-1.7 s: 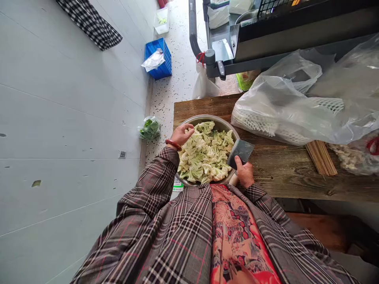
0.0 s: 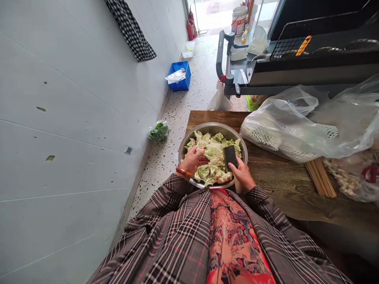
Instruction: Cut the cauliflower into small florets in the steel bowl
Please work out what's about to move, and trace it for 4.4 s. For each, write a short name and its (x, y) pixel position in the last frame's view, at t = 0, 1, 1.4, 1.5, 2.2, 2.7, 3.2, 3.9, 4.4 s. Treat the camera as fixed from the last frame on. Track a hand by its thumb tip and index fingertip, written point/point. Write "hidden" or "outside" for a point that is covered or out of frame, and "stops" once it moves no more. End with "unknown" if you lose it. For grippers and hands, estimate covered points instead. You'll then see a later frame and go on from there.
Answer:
large cauliflower piece: (213, 152) (216, 154) (215, 155) (216, 155) (229, 152) (217, 161) (226, 158) (217, 158) (219, 163)
left hand: (207, 150)/(203, 151) (214, 164)/(217, 161) (217, 162)/(214, 161) (218, 162)/(215, 161) (211, 164)/(207, 160) (211, 165)/(207, 163) (214, 162)/(213, 161) (216, 162)/(213, 162) (218, 172)/(218, 173)
right hand: (229, 164)/(231, 157) (216, 164)/(218, 160) (218, 163)/(218, 164) (219, 162)/(218, 164) (230, 157)/(229, 161) (215, 166)/(215, 164) (224, 161)/(222, 168) (215, 166)/(218, 175) (216, 168)/(221, 176)

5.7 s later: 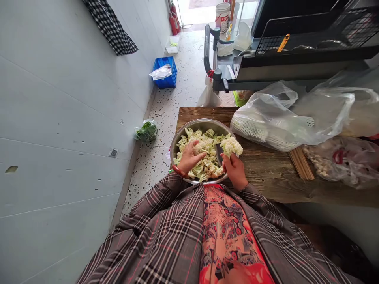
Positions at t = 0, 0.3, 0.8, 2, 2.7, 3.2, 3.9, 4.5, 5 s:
cleaver with pale wooden handle: (220, 155) (220, 155) (220, 155) (220, 155) (220, 155) (220, 155) (225, 154) (227, 152) (212, 162)
large cauliflower piece: (231, 148) (220, 150) (210, 148) (212, 152) (227, 148) (216, 155) (209, 154) stops
left hand: (207, 154)/(201, 144) (220, 163)/(214, 147) (209, 157)/(211, 151) (214, 157)/(209, 147) (198, 148)/(196, 142) (211, 153)/(209, 139) (210, 160)/(210, 158) (212, 161)/(211, 161) (214, 162)/(209, 166)
right hand: (223, 156)/(223, 160) (216, 158)/(221, 158) (217, 155)/(213, 157) (216, 157)/(213, 166) (227, 153)/(224, 161) (221, 161)/(221, 167) (227, 163)/(229, 153) (226, 163)/(224, 157) (217, 166)/(212, 162)

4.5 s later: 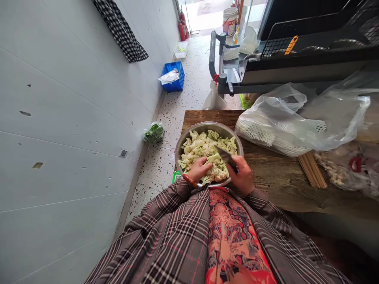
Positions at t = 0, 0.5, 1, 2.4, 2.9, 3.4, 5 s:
cleaver with pale wooden handle: (226, 157) (212, 166) (245, 149) (233, 165) (229, 166) (225, 164) (222, 160)
left hand: (215, 165)/(214, 164) (217, 165)/(212, 169) (219, 166)/(219, 156) (215, 167)/(214, 152) (217, 171)/(217, 155) (219, 169)/(214, 154) (204, 150)/(208, 147)
right hand: (229, 167)/(227, 160) (220, 170)/(215, 165) (239, 158)/(239, 164) (222, 174)/(218, 162) (221, 175)/(216, 168) (219, 173)/(216, 165) (219, 166)/(215, 162)

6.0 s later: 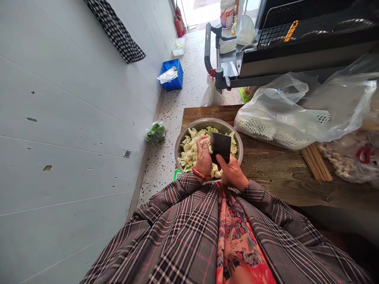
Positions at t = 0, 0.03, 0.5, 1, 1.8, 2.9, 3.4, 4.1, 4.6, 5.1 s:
cleaver with pale wooden handle: (221, 148) (221, 148) (222, 150) (218, 151) (234, 146) (234, 148) (249, 151) (243, 158) stops
cauliflower floret with green stalk: (209, 146) (209, 146) (209, 149) (208, 154) (207, 151) (206, 155) hidden hidden hidden hidden
left hand: (205, 140)/(208, 138) (205, 140)/(209, 138) (216, 151)/(215, 143) (216, 156)/(211, 156) (207, 154)/(202, 155) (204, 152)/(204, 152) (198, 142)/(196, 137) (224, 154)/(229, 151) (219, 138)/(223, 137) (224, 146)/(228, 145)
right hand: (218, 156)/(213, 157) (218, 156)/(213, 157) (220, 158)/(216, 155) (218, 159)/(214, 156) (230, 151)/(228, 152) (229, 154)/(225, 154) (242, 154)/(238, 155) (240, 158)/(238, 162) stops

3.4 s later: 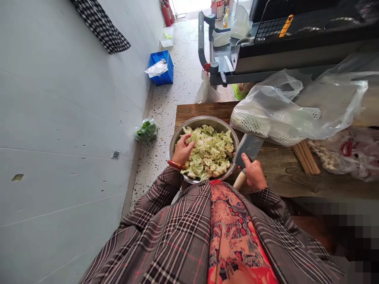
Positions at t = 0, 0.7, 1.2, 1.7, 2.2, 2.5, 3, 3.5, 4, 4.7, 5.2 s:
cleaver with pale wooden handle: (248, 151) (241, 157) (242, 157) (242, 156) (243, 157) (243, 156) (241, 157) (239, 156) (240, 157) (241, 146) (233, 147)
long-stemmed cauliflower floret: hidden hidden hidden hidden hidden hidden hidden hidden (208, 131) (212, 138) (207, 147)
left hand: (196, 143)/(193, 138) (222, 154)/(227, 150) (216, 137)/(220, 136) (221, 145)/(225, 144) (219, 140)/(216, 139) (218, 139)/(218, 138) (227, 160)/(232, 149) (218, 159)/(223, 157) (213, 135)/(210, 129) (215, 142)/(212, 135) (212, 146)/(207, 142)
right hand: (241, 154)/(237, 155) (238, 157)/(235, 161) (239, 157)/(236, 161) (239, 157)/(235, 161) (239, 157)/(235, 161) (239, 157)/(235, 161) (239, 158)/(235, 161) (236, 158)/(232, 162) (236, 158)/(233, 162) (237, 149)/(232, 148) (228, 151)/(225, 152)

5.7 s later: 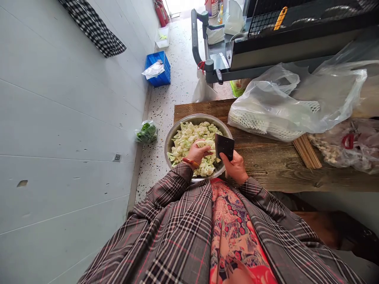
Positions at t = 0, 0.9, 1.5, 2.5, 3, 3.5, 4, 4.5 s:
cleaver with pale wooden handle: (224, 148) (220, 157) (241, 150) (243, 165) stops
right hand: (221, 155)/(221, 154) (219, 160)/(215, 156) (236, 153)/(235, 154) (238, 166)/(243, 177) (238, 166)/(240, 175) (238, 166)/(241, 177) (238, 167)/(238, 176) (237, 167)/(241, 177)

